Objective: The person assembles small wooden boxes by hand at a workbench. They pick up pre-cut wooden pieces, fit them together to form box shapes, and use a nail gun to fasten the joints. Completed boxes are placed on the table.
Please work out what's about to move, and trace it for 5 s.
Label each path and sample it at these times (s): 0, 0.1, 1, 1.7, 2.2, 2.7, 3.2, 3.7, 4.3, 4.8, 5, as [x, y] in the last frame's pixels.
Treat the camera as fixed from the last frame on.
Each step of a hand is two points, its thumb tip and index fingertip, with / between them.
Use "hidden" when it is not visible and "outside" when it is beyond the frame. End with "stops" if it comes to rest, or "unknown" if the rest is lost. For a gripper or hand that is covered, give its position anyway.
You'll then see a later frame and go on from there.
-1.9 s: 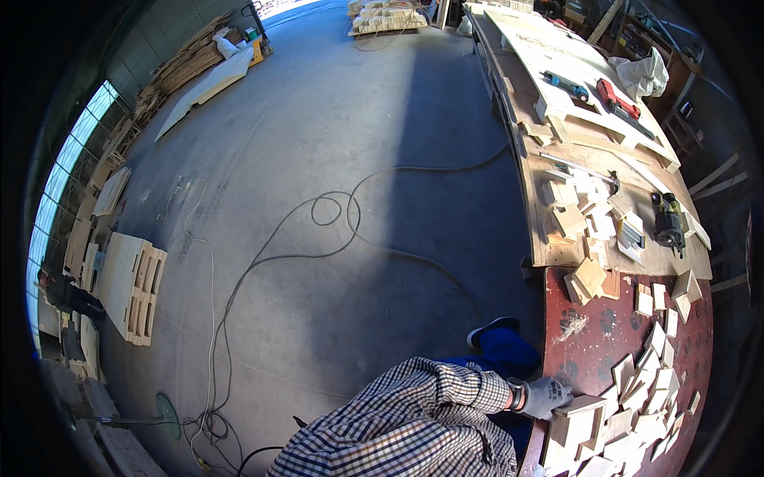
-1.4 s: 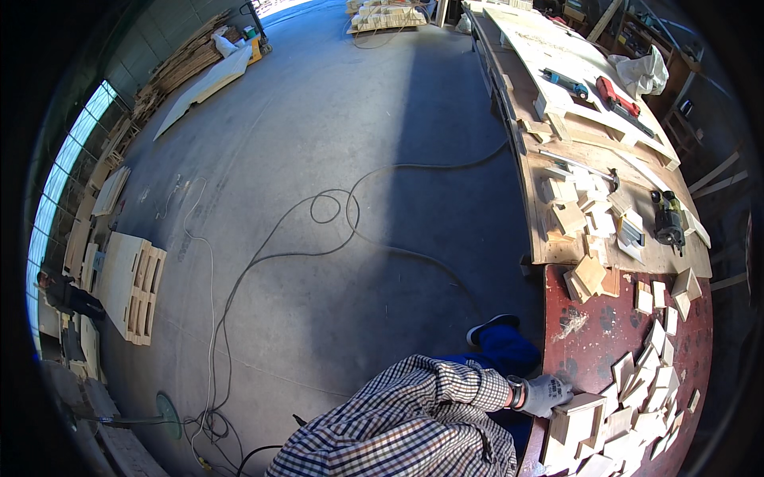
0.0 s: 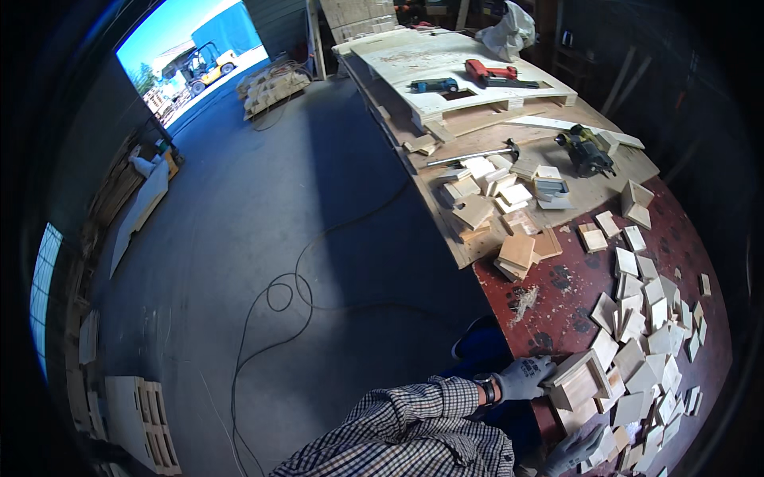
partly assembled wooden box: [578, 384] [577, 381] [581, 374] [581, 373] [574, 377] [560, 364] [560, 367] [577, 369] [578, 364] stops
left hand: [542, 390]/[548, 367] [542, 390]/[549, 366] [554, 384]/[555, 368] [552, 386]/[555, 367] [545, 384]/[548, 364] [535, 379]/[537, 358] [532, 379]/[538, 354] [540, 385]/[551, 356] stops
right hand: [580, 429]/[601, 424] [575, 421]/[597, 416] [578, 418]/[595, 409] unknown

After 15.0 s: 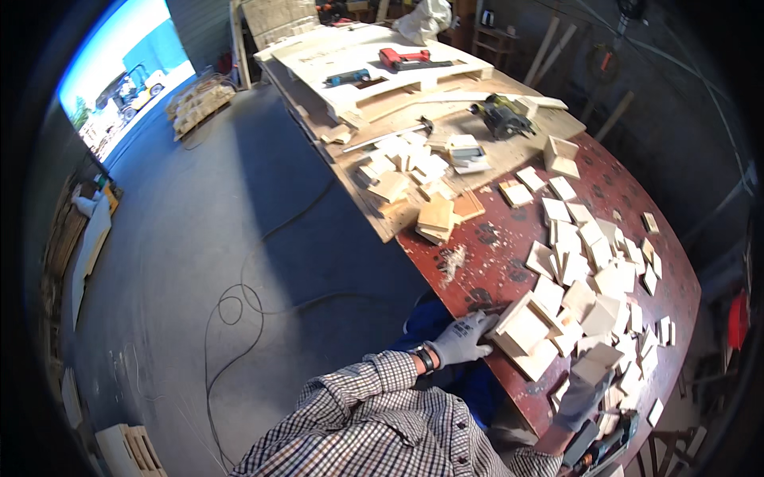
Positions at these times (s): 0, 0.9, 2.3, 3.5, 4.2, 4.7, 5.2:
partly assembled wooden box: [525, 326] [518, 324] [509, 318] [511, 322] [514, 325] [517, 323] [508, 318]
plain pale wooden square: [597, 361] [530, 330] [619, 363] [612, 368] stops
wooden square with orange knot: [568, 334] [568, 334] [568, 334] [568, 334] [569, 335] [569, 332] [535, 330]
left hand: [488, 350]/[494, 315] [504, 342]/[501, 307] [491, 336]/[485, 312] stops
right hand: [571, 358]/[579, 344] [513, 356]/[545, 331] [587, 352]/[603, 348] [551, 357]/[571, 331] [554, 351]/[578, 328] [556, 347]/[583, 330] [512, 353]/[544, 322]

